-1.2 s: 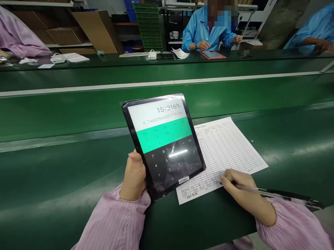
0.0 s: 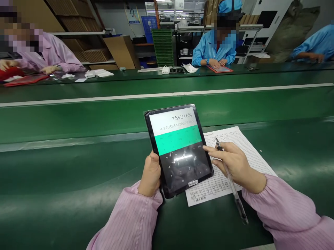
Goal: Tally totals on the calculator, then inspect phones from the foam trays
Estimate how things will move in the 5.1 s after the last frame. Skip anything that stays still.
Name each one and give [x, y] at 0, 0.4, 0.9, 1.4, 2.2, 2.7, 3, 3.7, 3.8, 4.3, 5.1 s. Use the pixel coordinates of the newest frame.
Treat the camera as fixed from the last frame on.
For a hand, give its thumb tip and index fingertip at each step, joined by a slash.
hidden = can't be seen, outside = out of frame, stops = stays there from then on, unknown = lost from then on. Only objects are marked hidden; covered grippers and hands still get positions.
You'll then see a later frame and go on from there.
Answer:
clear and black pen: [232, 182] [224, 175] [225, 183] [206, 206] [234, 179] [262, 169] [236, 194] [189, 196] [188, 195] [211, 202] [207, 189]
left hand: [152, 151]/[171, 141] [153, 152]/[171, 141] [153, 151]/[174, 144] [152, 153]/[171, 146] [153, 153]/[171, 146] [153, 151]/[172, 142] [153, 152]/[171, 146] [152, 153]/[169, 148] [152, 153]/[170, 147] [152, 153]/[171, 146] [151, 154]/[172, 145]
right hand: [211, 157]/[206, 153] [207, 155]/[201, 151] [209, 158]/[204, 160] [193, 184]/[187, 187] [219, 154]/[215, 149] [246, 141]/[242, 136] [216, 163]/[212, 163] [172, 179]/[171, 178] [173, 175]/[171, 172] [197, 187]/[193, 184] [189, 175]/[180, 164]

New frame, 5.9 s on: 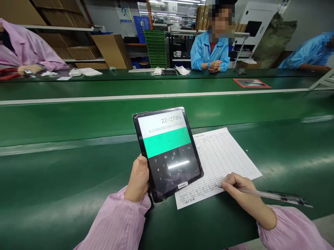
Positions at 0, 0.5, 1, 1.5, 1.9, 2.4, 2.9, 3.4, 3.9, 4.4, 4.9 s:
black tablet with calculator app: [168, 153] [166, 153] [165, 154] [165, 154] [165, 154] [168, 153] [162, 147] [145, 153] [168, 158] [172, 157] hidden
clear and black pen: [264, 194] [264, 196] [264, 195] [266, 195] [265, 195] [279, 187] [290, 196] [285, 194] [272, 195] [184, 241] [194, 198]
left hand: [139, 154]/[160, 145] [141, 154]/[162, 146] [140, 154]/[161, 146] [139, 154]/[160, 146] [140, 154]/[160, 145] [140, 152]/[161, 150] [118, 152]/[153, 147] [85, 168]/[133, 158] [120, 172]/[154, 161] [119, 174]/[150, 168] unknown
right hand: [221, 179]/[230, 190] [221, 179]/[233, 193] [221, 178]/[234, 194] [223, 178]/[235, 192] [224, 179]/[238, 192] [239, 166]/[248, 183] [253, 161]/[254, 162] [257, 165]/[256, 159] [249, 171]/[239, 161] [167, 230]/[170, 234] [182, 176]/[185, 179]

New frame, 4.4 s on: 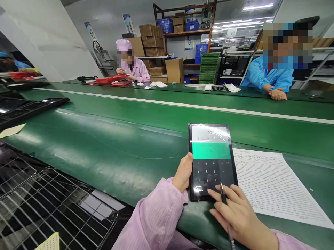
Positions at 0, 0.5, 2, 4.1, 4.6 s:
black tablet with calculator app: [212, 160] hidden [177, 168] stops
clear and black pen: [228, 219] [238, 194] [323, 215] hidden [311, 215]
yellow paper sheet: [50, 243] hidden hidden outside [159, 202]
right hand: [214, 203]/[214, 210] [229, 173]/[230, 178] [309, 203]/[322, 204] unknown

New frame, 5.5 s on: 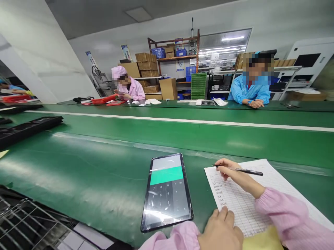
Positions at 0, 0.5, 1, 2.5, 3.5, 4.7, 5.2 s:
clear and black pen: [239, 170] [229, 165] [229, 166] [278, 197] [297, 180] [262, 202] [262, 200]
white printed tally form: [261, 201] [256, 193] stops
yellow paper sheet: [264, 241] [264, 241] [264, 241] [252, 221] outside [248, 223] [248, 223]
left hand: [226, 227]/[232, 223] [238, 227]/[233, 225] [237, 228]/[234, 224] [217, 192]/[221, 185] [236, 229]/[233, 210] outside/[242, 226] outside/[242, 226]
right hand: [216, 166]/[217, 168] [208, 163]/[217, 170] [209, 163]/[217, 171] [245, 181]/[245, 179] [251, 170]/[246, 173] [226, 190]/[238, 202] [226, 189]/[238, 202]

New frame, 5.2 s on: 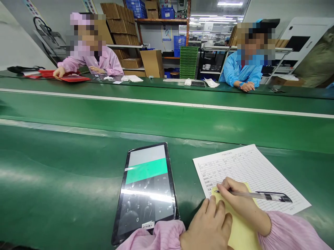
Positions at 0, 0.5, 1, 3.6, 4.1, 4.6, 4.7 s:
black tablet with calculator app: [147, 187] [147, 187] [147, 187] hidden hidden [190, 154] [184, 147]
clear and black pen: [254, 195] [257, 188] [242, 220] hidden hidden [265, 185] [279, 203]
left hand: outside/[228, 215] [223, 226]/[218, 205] [104, 174]/[115, 176] unknown
right hand: [216, 184]/[228, 196] [221, 180]/[233, 193] [227, 212]/[222, 197] unknown

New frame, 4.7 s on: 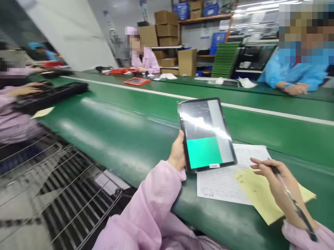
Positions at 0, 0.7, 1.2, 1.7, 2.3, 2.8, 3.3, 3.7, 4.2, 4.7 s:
black tablet with calculator app: [206, 135] [211, 145] [216, 149] [217, 151] [217, 150] [213, 147] [207, 143] [205, 139] [212, 146] [214, 149]
clear and black pen: [291, 200] [229, 191] [262, 187] [221, 196] [226, 196] [264, 194] [244, 201] [251, 199] [225, 198] [230, 195]
left hand: [182, 128]/[200, 129] [187, 133]/[205, 141] [190, 137]/[208, 148] [193, 137]/[211, 148] [192, 137]/[212, 147] [185, 136]/[204, 146] [181, 133]/[203, 141] [179, 133]/[200, 138] [188, 136]/[207, 145] [191, 137]/[209, 147]
right hand: [260, 163]/[263, 166] [218, 174]/[215, 176] [253, 160]/[255, 155] [211, 184]/[207, 185] [215, 180]/[211, 181] [252, 180]/[244, 177] [230, 184]/[227, 185] [241, 173]/[236, 170] [214, 177]/[212, 180] [217, 173]/[216, 175]

